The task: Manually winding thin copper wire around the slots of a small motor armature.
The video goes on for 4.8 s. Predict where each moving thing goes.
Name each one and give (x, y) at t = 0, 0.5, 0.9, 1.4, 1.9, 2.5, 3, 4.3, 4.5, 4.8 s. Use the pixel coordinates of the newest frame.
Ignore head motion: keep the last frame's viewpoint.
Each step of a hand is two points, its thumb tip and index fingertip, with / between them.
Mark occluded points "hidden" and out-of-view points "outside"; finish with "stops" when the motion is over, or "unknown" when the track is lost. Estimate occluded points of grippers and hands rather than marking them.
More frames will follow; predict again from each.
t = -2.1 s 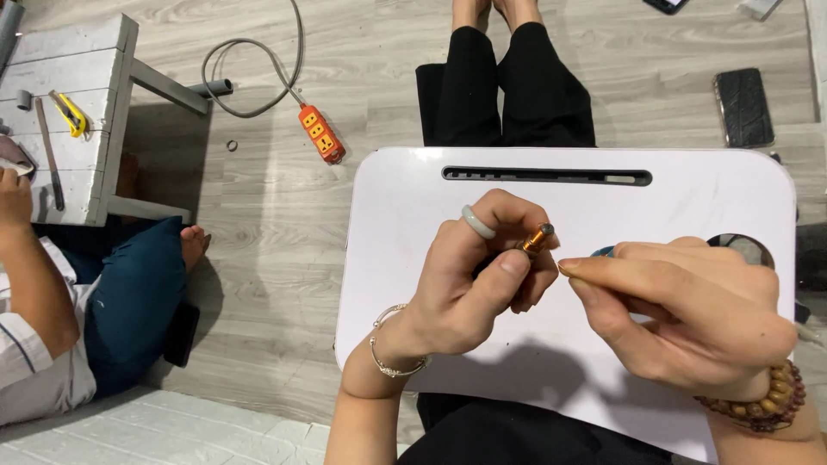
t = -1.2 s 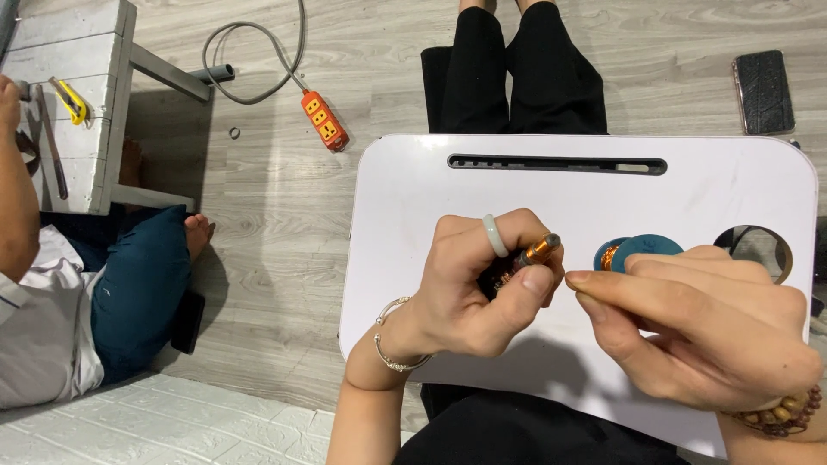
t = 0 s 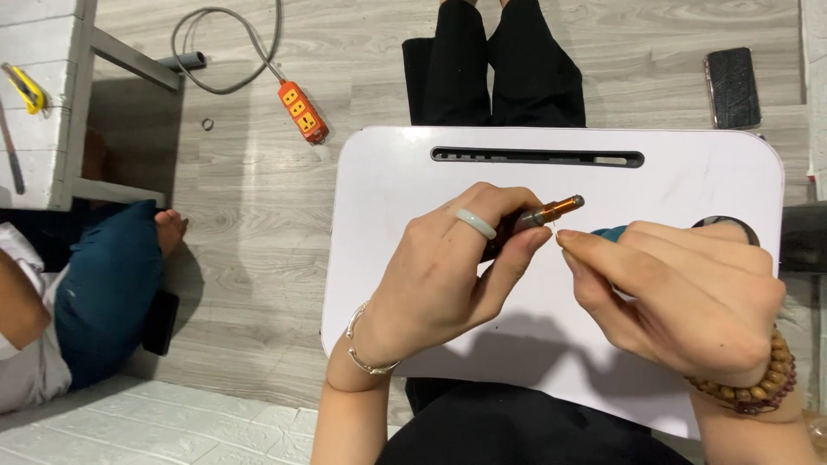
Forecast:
small motor armature with copper windings: (523, 221) (533, 221) (556, 255) (566, 288) (583, 295) (505, 244) (506, 244) (513, 252) stops
thin copper wire strand: (556, 229) (554, 236) (564, 253) (572, 274) (562, 256) (550, 234) (544, 240) (547, 243) (546, 244) (549, 238)
left hand: (539, 231)/(538, 206) (535, 231)/(539, 200) (554, 259)/(536, 230) (564, 290)/(541, 260) (549, 282)/(561, 270) (522, 259)/(531, 232) (529, 259)/(542, 252) (531, 267)/(522, 293) (530, 266)/(522, 293) (536, 278)/(522, 292)
right hand: (575, 238)/(567, 237) (576, 240)/(569, 245) (564, 232)/(581, 257) (595, 279)/(586, 267) (587, 274)/(577, 271) (564, 247)/(568, 234) (562, 254)/(565, 245) (568, 256)/(569, 240) stops

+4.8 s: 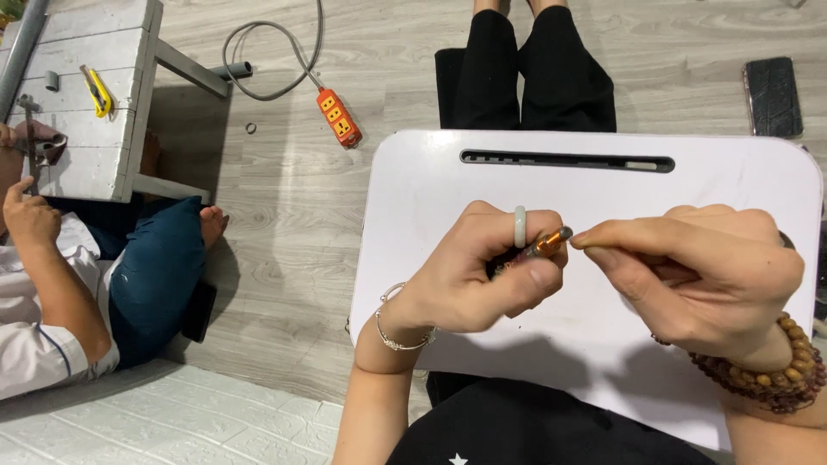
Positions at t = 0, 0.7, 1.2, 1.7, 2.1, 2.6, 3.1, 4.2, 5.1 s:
small motor armature with copper windings: (530, 252) (535, 223) (527, 231) (522, 243) (529, 229) (531, 232) (532, 240) (554, 230) (563, 234)
thin copper wire strand: (570, 240) (571, 227) (573, 238) (576, 242) (576, 241) (573, 254) (581, 246) (589, 245) (593, 235)
left hand: (555, 274)/(541, 288) (546, 241)/(584, 209) (547, 249)/(571, 227) (555, 262)/(559, 223) (548, 244)/(569, 206) (545, 251)/(564, 234) (534, 248)/(565, 253) (566, 247)/(578, 227) (570, 250)/(594, 225)
right hand: (591, 257)/(593, 239) (597, 249)/(599, 230) (599, 255)/(602, 236) (598, 258)/(600, 238) (599, 262)/(600, 247) (599, 272)/(598, 257) (604, 263)/(606, 244) (603, 268)/(607, 252) (609, 255)/(618, 234)

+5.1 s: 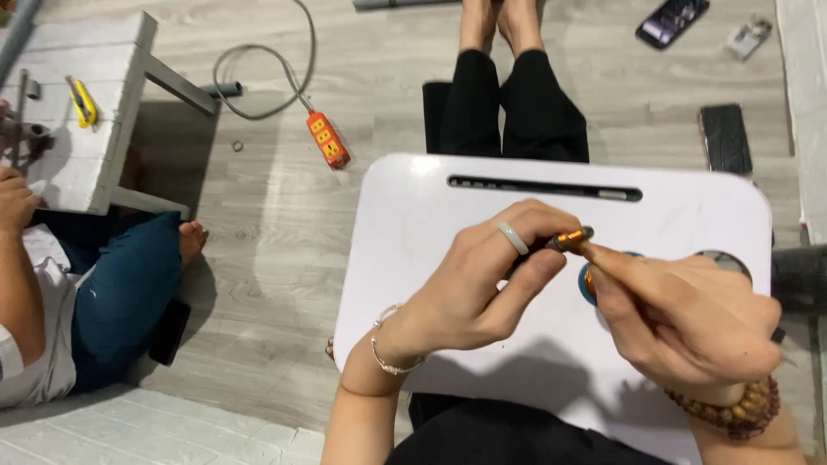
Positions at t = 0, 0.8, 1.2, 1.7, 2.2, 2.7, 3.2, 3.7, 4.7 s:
small motor armature with copper windings: (553, 244) (570, 235) (568, 245) (551, 254) (556, 240) (552, 234) (545, 236) (553, 238) (531, 231)
thin copper wire strand: (580, 248) (606, 216) (601, 227) (582, 248) (578, 243) (578, 234) (568, 236) (563, 236) (555, 234)
left hand: (560, 258)/(581, 237) (564, 257)/(590, 222) (572, 265)/(588, 235) (552, 271)/(598, 234) (561, 260)/(591, 219) (567, 251)/(577, 224) (542, 248)/(572, 242) (554, 257)/(567, 234) (539, 242)/(556, 236)
right hand: (595, 266)/(603, 246) (633, 226)/(631, 209) (623, 237)/(611, 224) (613, 261)/(601, 249) (609, 256)/(598, 243) (604, 250)/(596, 235) (601, 251)/(585, 234) (618, 242)/(601, 222) (589, 262)/(568, 239)

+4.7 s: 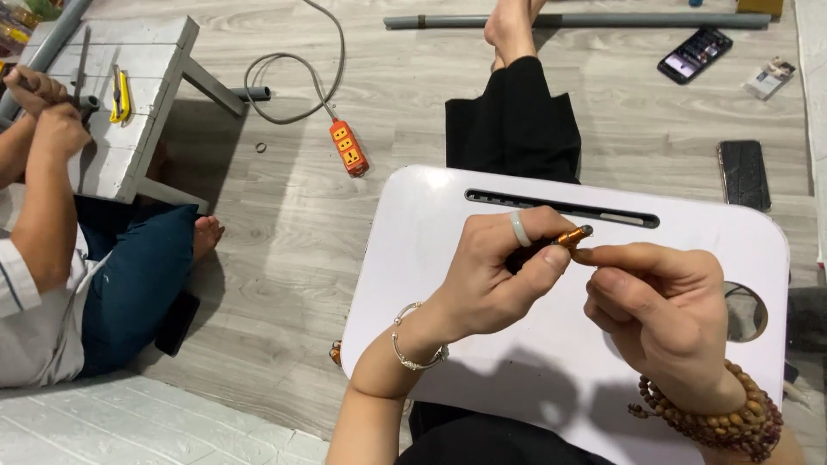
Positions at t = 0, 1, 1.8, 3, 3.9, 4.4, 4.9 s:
small motor armature with copper windings: (553, 244) (579, 262) (567, 250) (559, 248) (563, 254) (558, 241) (563, 246)
thin copper wire strand: (574, 252) (600, 254) (594, 248) (574, 259) (583, 258) stops
left hand: (561, 255)/(576, 251) (568, 273)/(590, 281) (567, 265)/(585, 247) (559, 257)/(595, 250) (567, 272)/(584, 264) (564, 258)/(582, 246) (560, 255)/(583, 258)
right hand: (604, 281)/(586, 257) (633, 282)/(615, 258) (617, 280)/(599, 256) (608, 291)/(590, 268) (611, 276)/(604, 258) stops

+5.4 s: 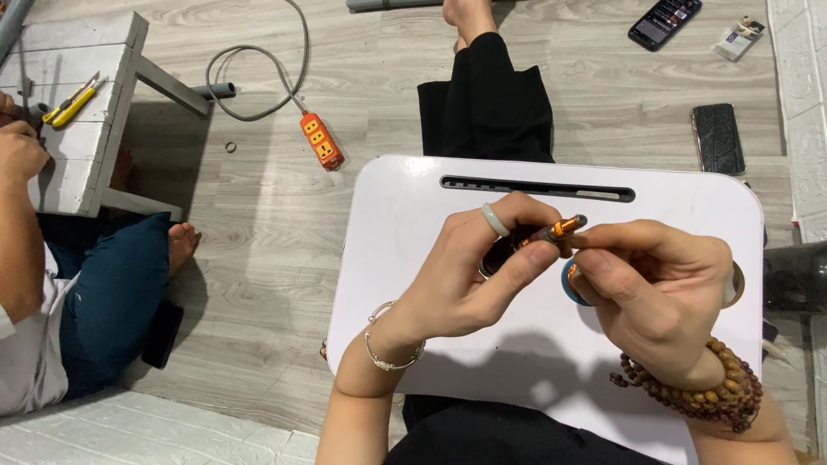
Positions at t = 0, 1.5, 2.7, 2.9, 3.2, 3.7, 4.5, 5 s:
small motor armature with copper windings: (543, 235) (537, 235) (531, 250) (532, 249) (531, 263) (541, 268) (545, 258) (535, 260)
left hand: (552, 252)/(562, 239) (548, 249)/(559, 226) (539, 267)/(548, 253) (536, 265)/(552, 258) (524, 275)/(542, 275) (527, 276)/(546, 271) (553, 280)/(554, 257) (538, 279)/(551, 265)

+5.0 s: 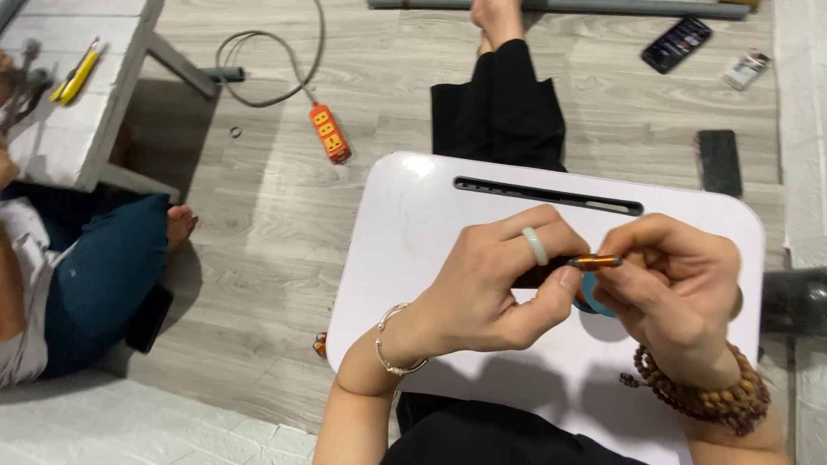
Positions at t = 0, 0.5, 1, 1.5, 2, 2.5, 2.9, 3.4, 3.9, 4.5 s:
small motor armature with copper windings: (569, 262) (578, 257) (581, 280) (579, 280) (581, 273) (562, 244) (582, 263) (590, 284) (592, 294) (590, 294)
thin copper wire strand: (597, 254) (597, 246) (600, 250) (600, 249) (598, 243) (594, 239) (597, 246) (601, 258) (603, 274) (603, 279)
left hand: (569, 281)/(584, 269) (578, 272)/(582, 254) (574, 304)/(572, 283) (566, 298)/(570, 278) (575, 291)/(571, 268) (584, 257)/(574, 230) (593, 274)/(588, 246) (584, 289)/(589, 267) (579, 301)/(581, 282) (572, 298)/(575, 278)
right hand: (613, 266)/(606, 255) (611, 263)/(599, 247) (617, 267)/(605, 251) (617, 263)/(605, 245) (619, 259)/(606, 233) (608, 253)/(601, 230) (610, 257)/(605, 240) (615, 257)/(616, 242) (617, 268)/(621, 250) (618, 271)/(620, 257)

